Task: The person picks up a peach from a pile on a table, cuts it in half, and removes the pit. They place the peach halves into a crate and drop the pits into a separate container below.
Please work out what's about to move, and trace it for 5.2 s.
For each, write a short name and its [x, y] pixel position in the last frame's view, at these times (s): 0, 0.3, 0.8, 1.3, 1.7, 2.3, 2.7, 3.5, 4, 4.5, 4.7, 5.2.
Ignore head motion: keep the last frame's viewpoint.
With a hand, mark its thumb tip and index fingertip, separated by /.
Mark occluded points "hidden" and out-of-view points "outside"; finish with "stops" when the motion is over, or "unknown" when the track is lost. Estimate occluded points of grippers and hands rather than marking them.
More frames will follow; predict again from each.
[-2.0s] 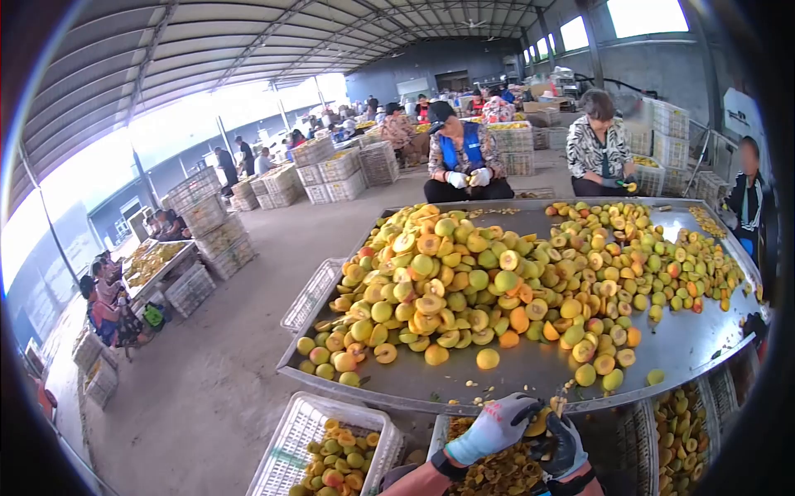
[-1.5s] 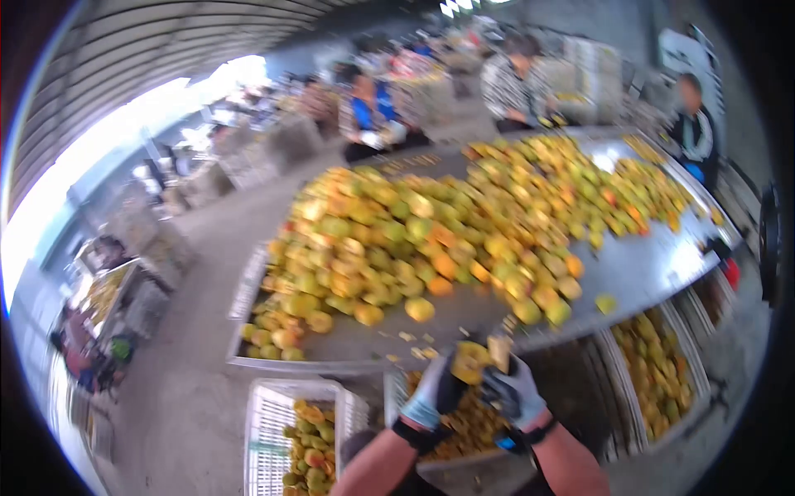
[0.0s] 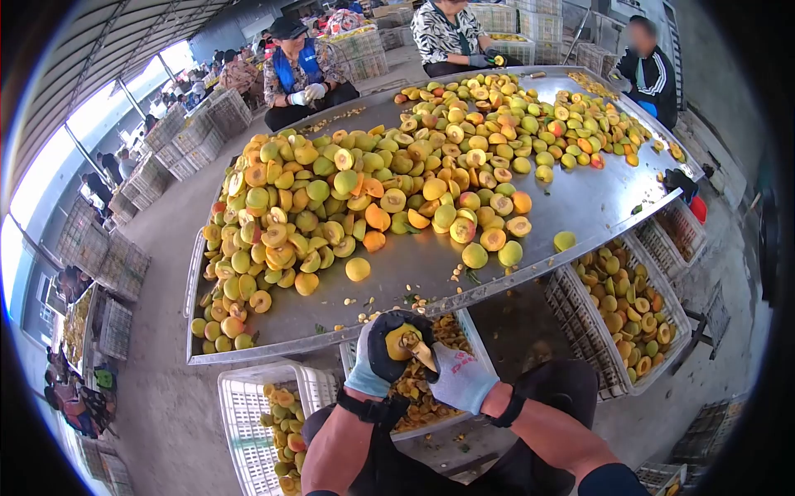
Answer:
yellow-green peach half: [402, 342] [405, 343] [407, 339] [405, 327] [407, 333] [404, 330] [404, 330] [407, 328] [404, 326] [366, 332] [311, 351] hidden
left hand: [397, 325]/[415, 322] [407, 327]/[423, 327] [403, 320]/[419, 321] [400, 312]/[416, 302] [401, 316]/[417, 311] [396, 312]/[411, 312] [395, 314]/[411, 308] [393, 316]/[411, 311] [398, 308]/[408, 307] [348, 318]/[363, 302] [320, 351]/[319, 332] [420, 374]/[416, 356]
right hand: [427, 375]/[430, 360] [425, 378]/[423, 360] [421, 378]/[421, 361] [413, 368]/[420, 358] [411, 378]/[408, 362] [408, 370]/[410, 356] [412, 375]/[408, 358] [408, 377]/[403, 364] [410, 362]/[413, 353] [447, 370]/[445, 364] [447, 376]/[446, 370] [455, 374]/[448, 366]

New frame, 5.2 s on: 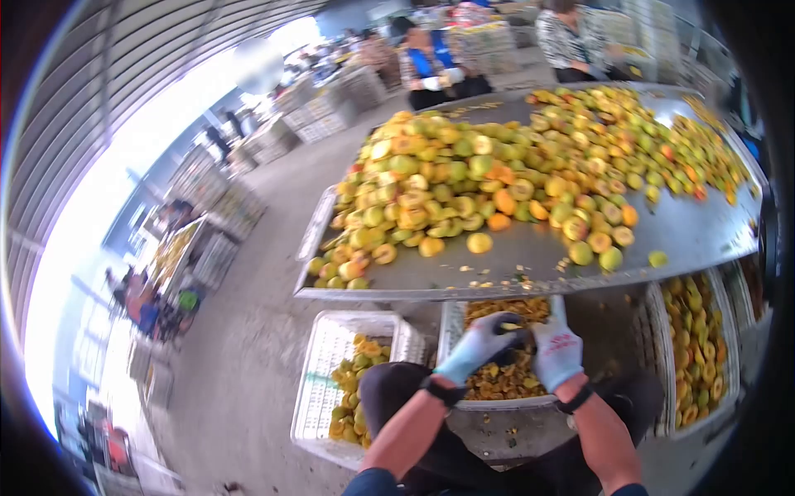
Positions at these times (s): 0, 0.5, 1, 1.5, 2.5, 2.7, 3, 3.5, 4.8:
pitting knife with pale handle: [518, 327] [528, 328] [541, 323] [540, 339] [521, 309] [519, 306] [515, 306] [508, 308] [512, 313]
yellow-orange peach half: [479, 243] [479, 243] [479, 243] [477, 237] [501, 297] [501, 296] [502, 297] [499, 299] [513, 298]
left hand: [515, 331]/[515, 317] [514, 319]/[519, 306] [488, 328]/[510, 311] [496, 239]/[482, 232] [517, 295]/[508, 279] [517, 292]/[512, 277] [499, 282]/[513, 277] [485, 277]/[507, 278] [507, 274]/[518, 270]
right hand: [541, 345]/[537, 335] [532, 350]/[535, 338] [539, 343]/[547, 334] [544, 354]/[549, 336] [516, 323]/[527, 317] [511, 318]/[521, 318] [507, 320]/[515, 317] [502, 321]/[506, 314] [514, 311]/[506, 337]

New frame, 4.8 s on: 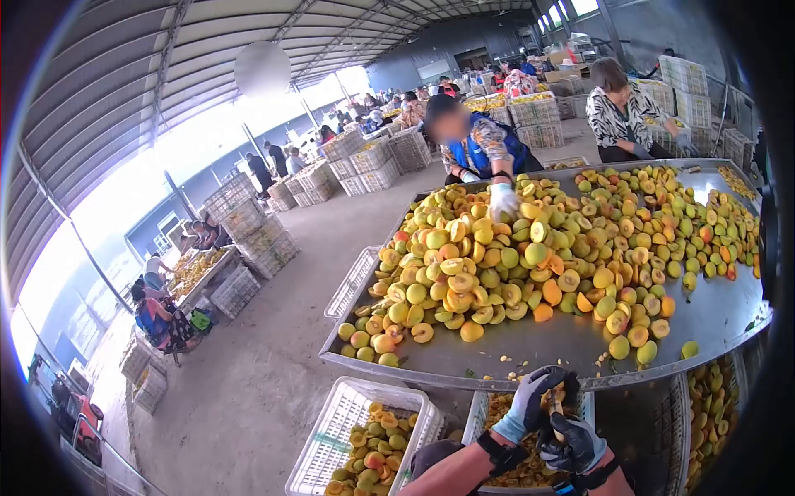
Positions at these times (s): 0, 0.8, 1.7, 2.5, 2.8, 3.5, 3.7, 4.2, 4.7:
pitting knife with pale handle: [556, 415] [547, 419] [553, 416] [546, 417] [535, 444] [548, 447] [546, 449] [550, 451] [557, 436]
yellow-orange peach half: [554, 396] [551, 395] [570, 390] [563, 382] [533, 391] [358, 441] hidden hidden hidden
yellow-orange peach half: [471, 331] [471, 331] [471, 331] [471, 331] [471, 331] [471, 331] [471, 331] [471, 324] [509, 336]
left hand: [557, 376]/[567, 372] [554, 389]/[561, 384] [562, 387]/[568, 382] [549, 368]/[559, 365] [523, 366]/[528, 362] [351, 426]/[358, 434] [381, 407]/[373, 411] [489, 325]/[467, 324] [474, 347]/[473, 345]
right hand: [558, 414]/[547, 438] [536, 437]/[542, 423] [543, 430]/[546, 419] [546, 438]/[553, 428] [555, 455]/[554, 448] [553, 458]/[559, 447] [554, 461]/[560, 451] [560, 462]/[560, 450] [560, 451]/[566, 439]

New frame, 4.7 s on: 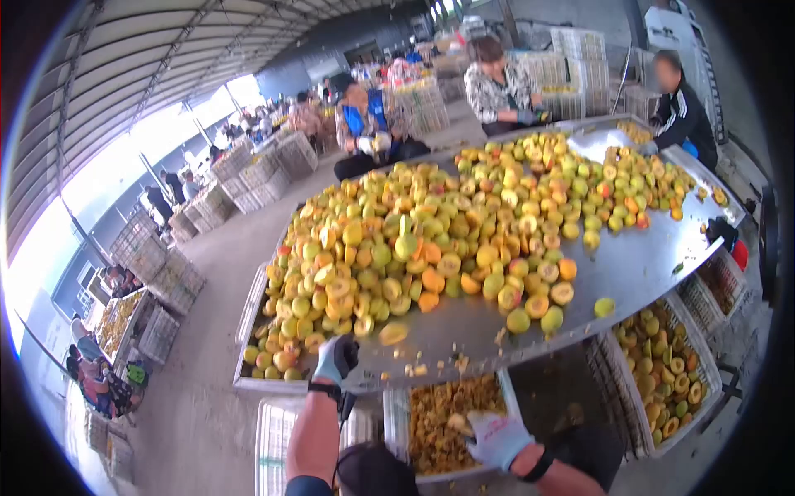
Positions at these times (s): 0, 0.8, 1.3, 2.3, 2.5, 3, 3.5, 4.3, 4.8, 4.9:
pitting knife with pale handle: [461, 424] [482, 424] [471, 405] [439, 388] [439, 388] [437, 391] [452, 381] [445, 388] stops
yellow-orange peach half: [394, 332] [439, 302] [418, 347] [423, 376] [424, 376] [426, 380] [433, 369] [431, 377] [435, 381] [435, 383]
left hand: [358, 350]/[357, 349] [462, 312]/[449, 296] [390, 335]/[428, 324] [434, 372]/[433, 364] [434, 372]/[435, 364] [432, 376]/[430, 369] [423, 368]/[437, 348] [430, 377]/[437, 358] [438, 382]/[433, 362] [440, 383]/[436, 365]
right hand: [468, 438]/[473, 425] [492, 438]/[494, 424] [468, 421]/[479, 409] [441, 405]/[449, 396] [440, 406]/[449, 396] [442, 410]/[446, 397] [443, 403]/[448, 385] [446, 404]/[452, 393] stops

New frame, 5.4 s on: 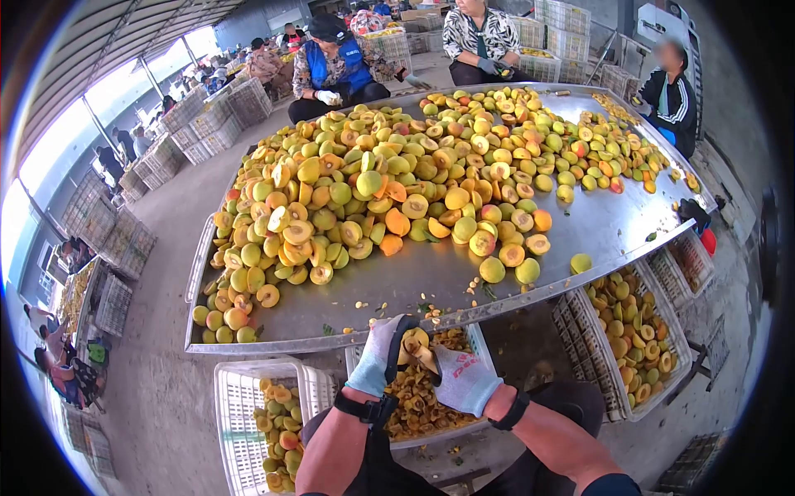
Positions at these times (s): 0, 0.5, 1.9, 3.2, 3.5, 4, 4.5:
pitting knife with pale handle: [426, 358] [428, 364] [430, 358] [428, 361] [428, 360] [430, 364] [447, 364]
yellow-orange peach half: [414, 343] [417, 351] [425, 329] [424, 338] [424, 337] [383, 335] [414, 351]
left hand: [420, 353]/[416, 323] [424, 354]/[425, 335] [417, 320]/[425, 307] [423, 331]/[423, 324] [423, 325]/[426, 327] [366, 312]/[389, 317] [432, 359]/[418, 336]
right hand: [437, 378]/[434, 361] [439, 383]/[436, 367] [418, 380]/[416, 365] [420, 383]/[415, 365] [421, 377]/[420, 363] [448, 381]/[449, 365] [453, 382]/[456, 367]

